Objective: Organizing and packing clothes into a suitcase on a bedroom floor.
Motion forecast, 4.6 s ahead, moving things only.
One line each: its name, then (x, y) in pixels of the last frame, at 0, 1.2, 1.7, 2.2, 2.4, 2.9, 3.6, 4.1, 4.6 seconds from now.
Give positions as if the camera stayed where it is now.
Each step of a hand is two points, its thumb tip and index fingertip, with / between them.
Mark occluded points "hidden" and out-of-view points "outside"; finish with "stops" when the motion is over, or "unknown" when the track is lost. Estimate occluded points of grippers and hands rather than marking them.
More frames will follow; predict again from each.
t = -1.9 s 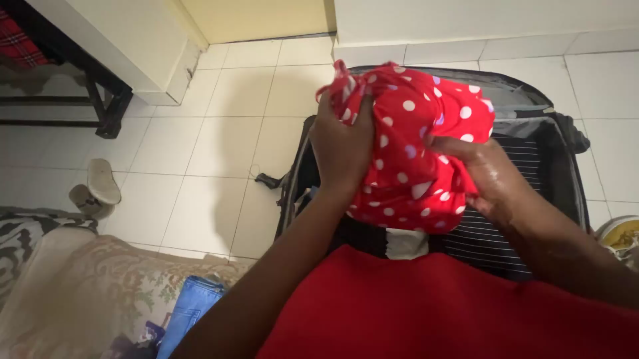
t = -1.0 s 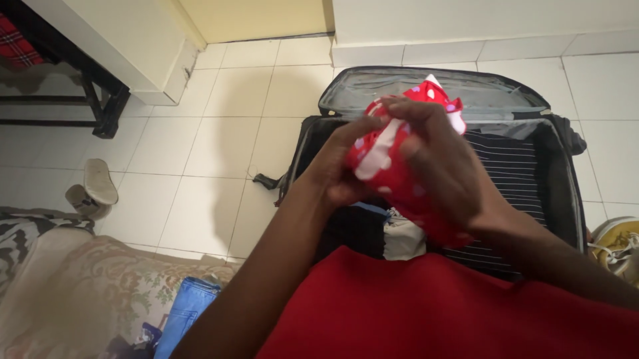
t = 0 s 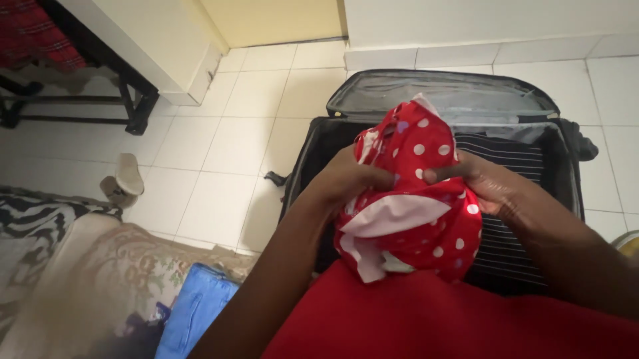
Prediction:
red polka-dot garment: (411, 189) (212, 344) outside outside outside outside outside outside outside
left hand: (388, 184)/(394, 163) outside/(186, 337) outside outside outside outside outside/(95, 351) (171, 306)/(141, 291) (305, 263)/(273, 235)
right hand: (427, 176)/(406, 162) (249, 331)/(218, 305) outside/(78, 354) outside/(43, 346) (129, 345)/(118, 332) (163, 350)/(137, 357) (145, 339)/(132, 322) (186, 297)/(173, 274) (345, 252)/(341, 220)

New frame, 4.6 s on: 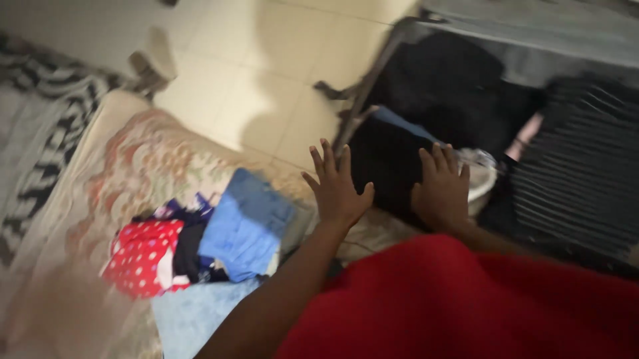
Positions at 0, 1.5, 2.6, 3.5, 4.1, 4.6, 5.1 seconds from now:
black long-sleeved top: (387, 162) (393, 169) (401, 168) (517, 157) (469, 109) (418, 128) (458, 103)
left hand: (371, 186)/(343, 146) (380, 137)/(373, 126) (395, 129)/(391, 129) (533, 78)/(524, 98) (457, 29)/(466, 9) (396, 44)/(408, 50) (454, 52)/(427, 54)
right hand: (418, 186)/(425, 149) (462, 193)/(480, 166) (456, 192)/(477, 169) (579, 124)/(570, 129) (531, 108)/(509, 117) (455, 88)/(437, 88) (480, 56)/(474, 48)

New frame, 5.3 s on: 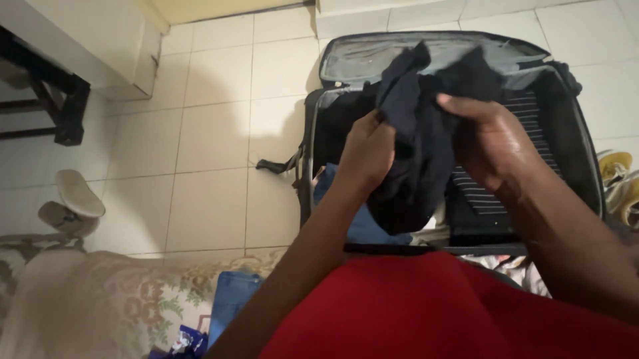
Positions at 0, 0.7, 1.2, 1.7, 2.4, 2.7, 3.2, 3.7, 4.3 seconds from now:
black long-sleeved top: (419, 145) (487, 136) (477, 93) (487, 104) (468, 147) (468, 143) (477, 146) (480, 145) (475, 155)
left hand: (396, 120)/(409, 125) (505, 67)/(482, 62) (393, 46)/(398, 52) (352, 19)/(362, 24) (408, 103)/(395, 106) (414, 119)/(397, 111) (449, 113)/(438, 114) (455, 106)/(444, 84) (458, 105)/(452, 95)
right hand: (441, 102)/(429, 100) (514, 75)/(490, 85) (597, 30)/(566, 34) (597, 36)/(587, 33) (537, 75)/(543, 98) (543, 78)/(528, 85) (521, 77)/(500, 78) (525, 90)/(512, 60) (507, 99)/(510, 89)

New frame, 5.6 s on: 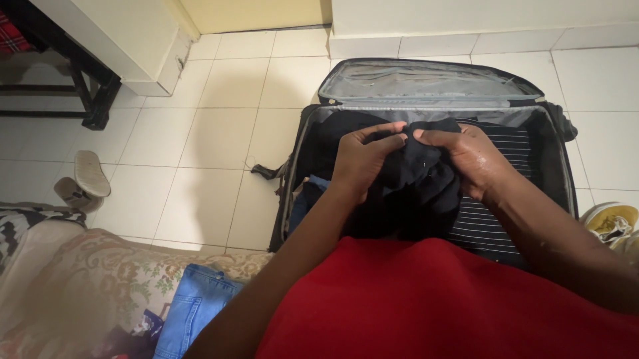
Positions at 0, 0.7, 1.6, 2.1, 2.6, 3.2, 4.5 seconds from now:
left hand: (404, 141)/(404, 128) (402, 130)/(404, 127) (404, 130)/(407, 128) (399, 127)/(403, 124) (398, 125)/(403, 122) (399, 124)/(404, 122) (393, 130)/(392, 121)

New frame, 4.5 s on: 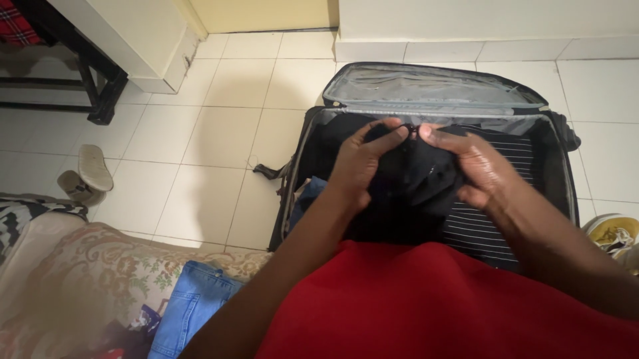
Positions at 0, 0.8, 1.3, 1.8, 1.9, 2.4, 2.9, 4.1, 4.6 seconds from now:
black long-sleeved top: (411, 184) (400, 176) (405, 176) (413, 178) (413, 177) (409, 180) (408, 180) (411, 186) (411, 189)
left hand: (398, 132)/(398, 123) (355, 164)/(355, 128) (378, 140)/(380, 136) (400, 120)/(404, 127) (399, 125)/(403, 132) (399, 124)/(403, 136) (383, 130)/(375, 122) (408, 150)/(409, 133) (410, 153)/(408, 138)
right hand: (427, 128)/(414, 138) (473, 108)/(471, 111) (474, 107)/(479, 130) (450, 128)/(437, 125) (441, 130)/(433, 127) (431, 147)/(422, 133) (434, 142)/(431, 131) (434, 134)/(425, 124) (428, 140)/(418, 136)

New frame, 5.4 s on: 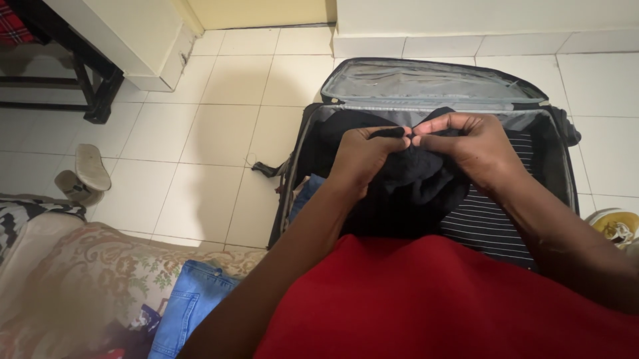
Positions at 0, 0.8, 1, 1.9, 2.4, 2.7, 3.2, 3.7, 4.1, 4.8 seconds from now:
black long-sleeved top: (411, 187) (416, 186) (416, 185) (397, 167) (407, 159) (404, 139) (408, 145) (414, 202) (436, 160) (406, 141)
left hand: (406, 141)/(410, 133) (407, 125)/(413, 123) (409, 127)/(415, 123) (362, 103)/(354, 103) (322, 124)/(312, 126) (293, 67)/(306, 63) (315, 85)/(316, 95) (429, 125)/(431, 138) (378, 129)/(381, 95) (356, 74)/(355, 77)
right hand: (421, 141)/(416, 135) (425, 134)/(422, 128) (432, 131)/(425, 130) (458, 159)/(475, 157) (524, 102)/(544, 113) (575, 86)/(582, 78) (578, 64)/(585, 63) (432, 101)/(393, 122) (476, 84)/(445, 94) (544, 70)/(536, 72)

